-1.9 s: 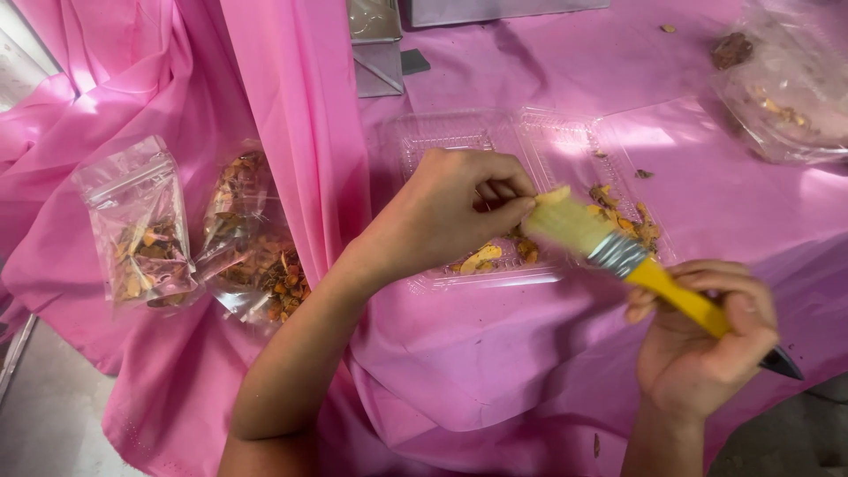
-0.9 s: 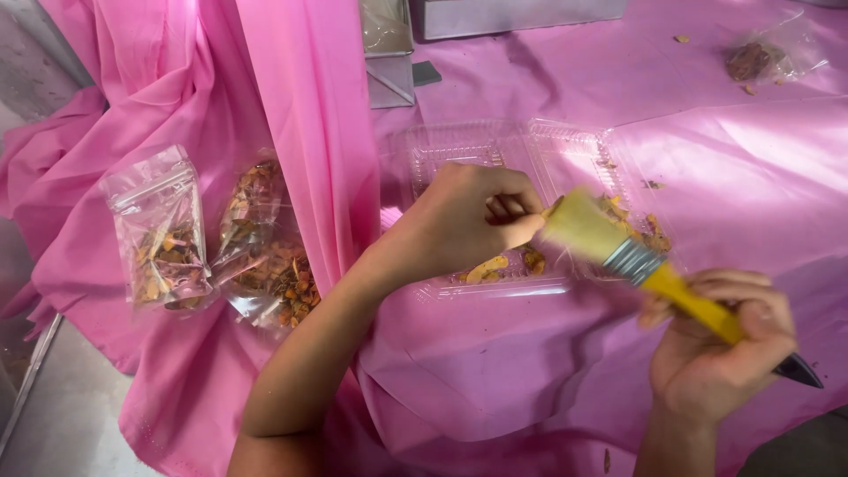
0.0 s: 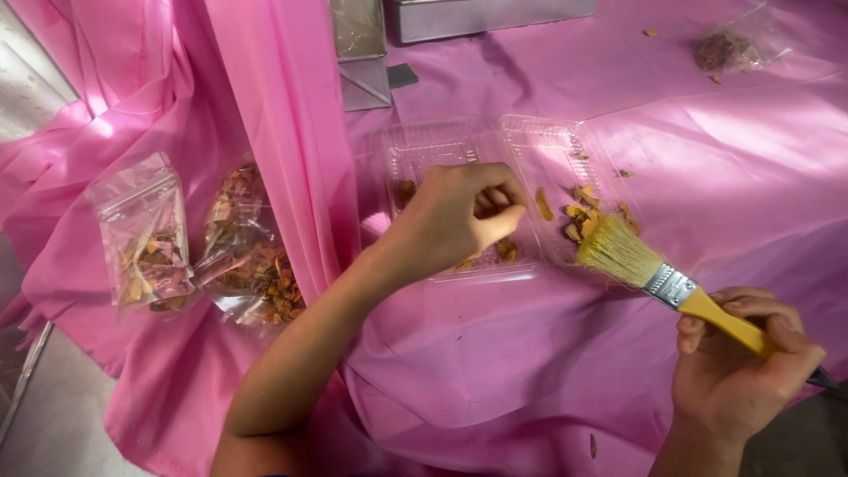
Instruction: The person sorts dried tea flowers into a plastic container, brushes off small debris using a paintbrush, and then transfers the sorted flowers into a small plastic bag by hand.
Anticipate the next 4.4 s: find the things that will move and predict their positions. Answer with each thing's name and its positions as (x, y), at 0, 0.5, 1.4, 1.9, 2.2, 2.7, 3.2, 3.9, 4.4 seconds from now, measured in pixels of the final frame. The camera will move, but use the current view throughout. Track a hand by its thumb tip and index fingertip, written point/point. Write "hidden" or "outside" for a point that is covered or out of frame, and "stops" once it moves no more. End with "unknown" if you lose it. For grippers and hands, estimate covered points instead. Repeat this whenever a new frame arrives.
yellow-handled paintbrush: (693, 302) (687, 300) (543, 268) (540, 275) (593, 260) (720, 287) (685, 293) (605, 243) (638, 241)
dried tea flower piece: hidden (419, 209) (471, 175) (484, 183) (489, 192) (588, 179) hidden hidden hidden
dried tea flower piece: hidden hidden hidden hidden hidden hidden (444, 239) (475, 159) (505, 192)
left hand: (512, 214)/(518, 220) (394, 217)/(425, 219) (465, 175)/(459, 180) (477, 178)/(476, 175) (484, 191)/(487, 186) (572, 150)/(567, 156) (423, 251)/(428, 241) (465, 172)/(464, 176) (501, 202)/(496, 202)
right hand: (782, 323)/(737, 317) (771, 321)/(727, 315) (633, 279)/(591, 275) (637, 281)/(593, 278) (658, 275)/(621, 267) (813, 323)/(764, 311) (770, 319)/(723, 311) (677, 271)/(639, 264) (713, 275)/(667, 263)

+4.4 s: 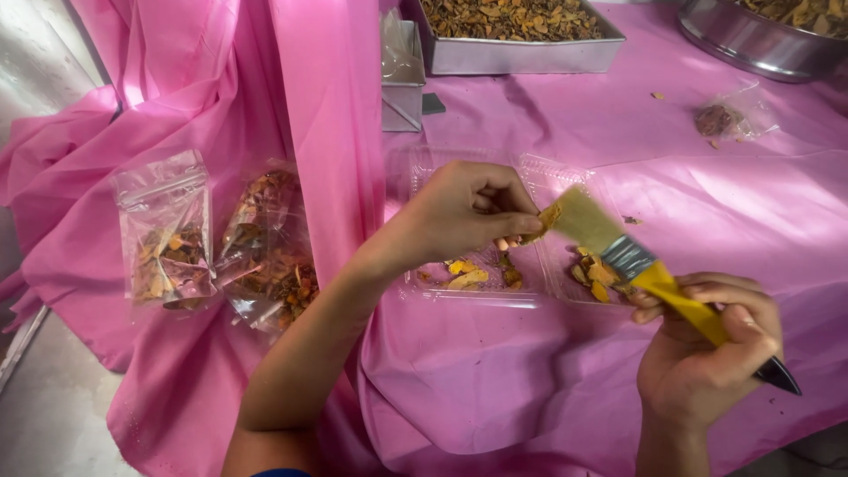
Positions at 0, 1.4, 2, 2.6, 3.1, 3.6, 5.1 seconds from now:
yellow-handled paintbrush: (656, 280) (651, 318) (575, 287) (609, 293) (593, 312) (615, 307) (643, 294)
dried tea flower piece: hidden (479, 226) (489, 216) (507, 232) (509, 232) (520, 238) hidden
left hand: (539, 230)/(533, 230) (438, 226)/(474, 231) (482, 222)/(482, 225) (491, 236)/(508, 235) (495, 242)/(513, 239) (515, 251)/(522, 239) (508, 227)/(516, 224)
right hand: (723, 317)/(682, 302) (723, 344)/(691, 337) (646, 305)/(610, 300) (670, 324)/(636, 318) (674, 323)/(638, 321) (691, 323)/(659, 319) (706, 328)/(671, 318)

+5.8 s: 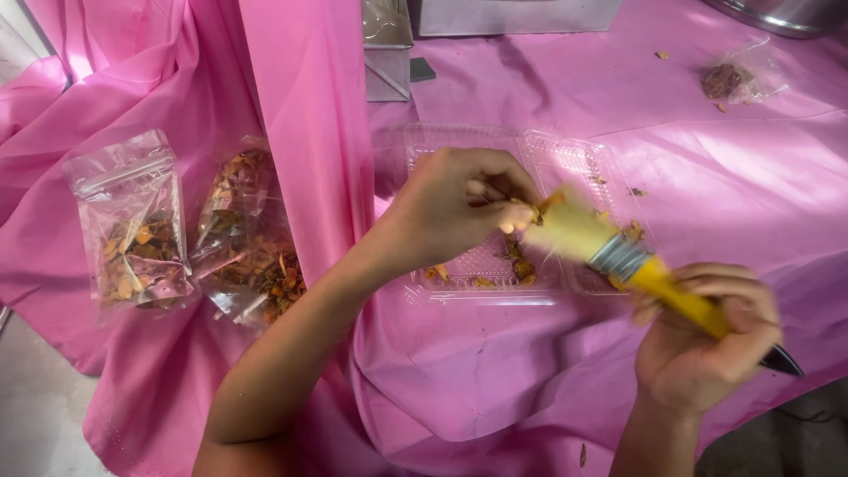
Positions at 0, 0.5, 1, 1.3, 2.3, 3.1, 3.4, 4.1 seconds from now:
yellow-handled paintbrush: (649, 274) (753, 294) (702, 300) (679, 306) (630, 293) (751, 317) (766, 339) (600, 279)
dried tea flower piece: hidden hidden hidden (525, 259) (531, 212) hidden hidden hidden
left hand: (512, 206)/(537, 204) (568, 216)/(605, 207) (522, 284)/(499, 268) (507, 255)/(494, 264) (521, 218)/(532, 211) (599, 198)/(612, 202) (526, 184)/(512, 204) (495, 207)/(516, 200)
right hand: (734, 307)/(698, 297) (825, 335)/(792, 317) (776, 335)/(745, 324) (751, 335)/(716, 328) (687, 332)/(655, 322) (820, 350)/(790, 342) (844, 375)/(803, 365) (689, 296)/(648, 289)

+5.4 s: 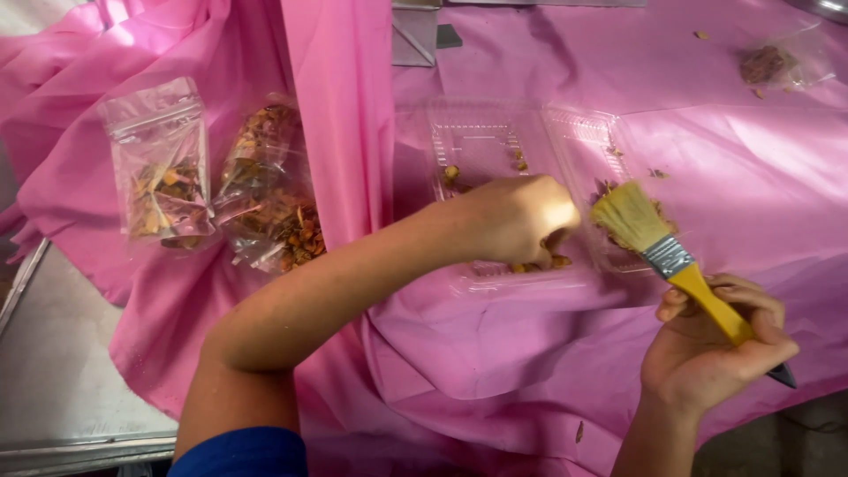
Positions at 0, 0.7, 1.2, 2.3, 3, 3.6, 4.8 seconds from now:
yellow-handled paintbrush: (688, 280) (686, 269) (739, 264) (702, 309) (623, 264) (715, 289) (625, 262)
dried tea flower piece: hidden hidden hidden (425, 165) (548, 188) hidden hidden
left hand: (541, 259)/(538, 245) (529, 118)/(533, 129) (613, 179)/(623, 167) (401, 157)/(414, 176) (546, 194)/(548, 180) (555, 137)/(558, 146) (523, 186)/(526, 165)
right hand: (769, 315)/(724, 301) (773, 312)/(720, 288) (825, 317)/(764, 294) (785, 336)/(743, 325) (703, 282)/(665, 277) (800, 316)/(760, 308) (721, 275)/(675, 274)

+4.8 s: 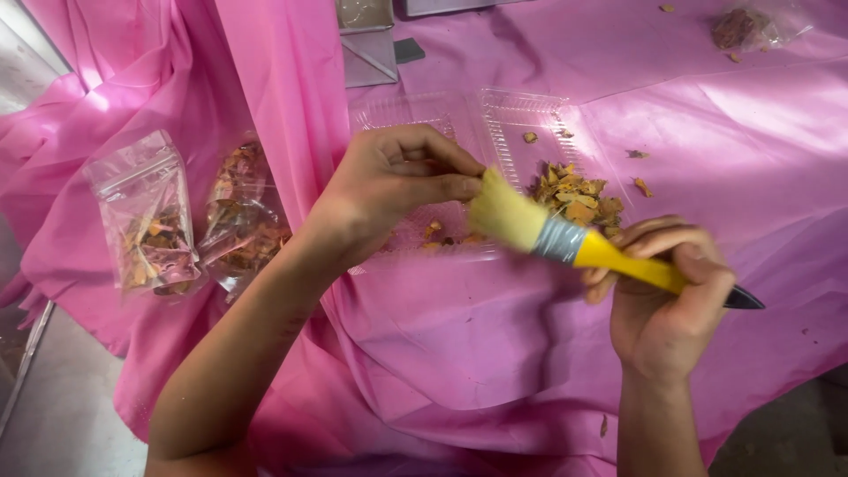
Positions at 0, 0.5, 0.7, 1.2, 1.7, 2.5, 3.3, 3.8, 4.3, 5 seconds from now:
yellow-handled paintbrush: (598, 252) (763, 177) (726, 141) (697, 147) (696, 156) (691, 146) stops
small clear plastic bag: hidden hidden hidden hidden outside (538, 84) (583, 112) (586, 116) (571, 91) (591, 108)
left hand: (477, 191)/(477, 171) (489, 84)/(501, 89) (318, 11)/outside (296, 6)/outside outside (416, 60)/(417, 67) (483, 110)/(492, 116) (480, 99)/(484, 98) (477, 80)/(464, 24) (500, 105)/(487, 99)
right hand: (692, 255)/(646, 259) (775, 205)/(785, 190) (709, 184)/(718, 148) (679, 189)/(673, 168) (679, 198)/(676, 173) (640, 143)/(726, 51) (644, 148)/(685, 125) (619, 144)/(628, 149) (624, 157)/(629, 177) (633, 159)/(607, 158)

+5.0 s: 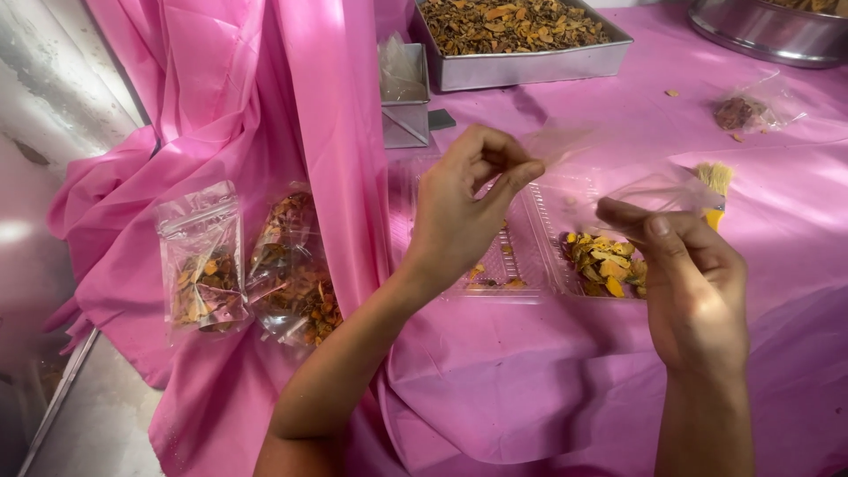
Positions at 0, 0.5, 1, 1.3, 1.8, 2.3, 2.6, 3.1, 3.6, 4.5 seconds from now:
small clear plastic bag: (616, 179) (585, 209) (551, 225) (469, 204) (500, 221) (511, 223) (510, 224) (513, 225) stops
handful of dried tea flowers: (604, 264) (604, 264) (604, 264) (604, 264) (604, 264) (604, 264) (604, 264) (558, 256) (576, 243) (527, 221)
left hand: (540, 173)/(528, 168) (493, 183)/(483, 206) (489, 180)/(462, 210) (539, 303)/(594, 186) (449, 214)/(520, 167) (507, 275)/(517, 205) (456, 226)/(517, 200) (458, 227)/(521, 196) (463, 220)/(528, 184) (542, 258)/(530, 185)
right hand: (653, 222)/(629, 221) (650, 268)/(636, 255) (629, 268)/(593, 281) (577, 237)/(545, 247) (611, 213)/(600, 217) (560, 180)/(554, 189) (580, 214)/(567, 217) (552, 274)/(543, 246) (581, 237)/(571, 222) (579, 194)/(561, 190)

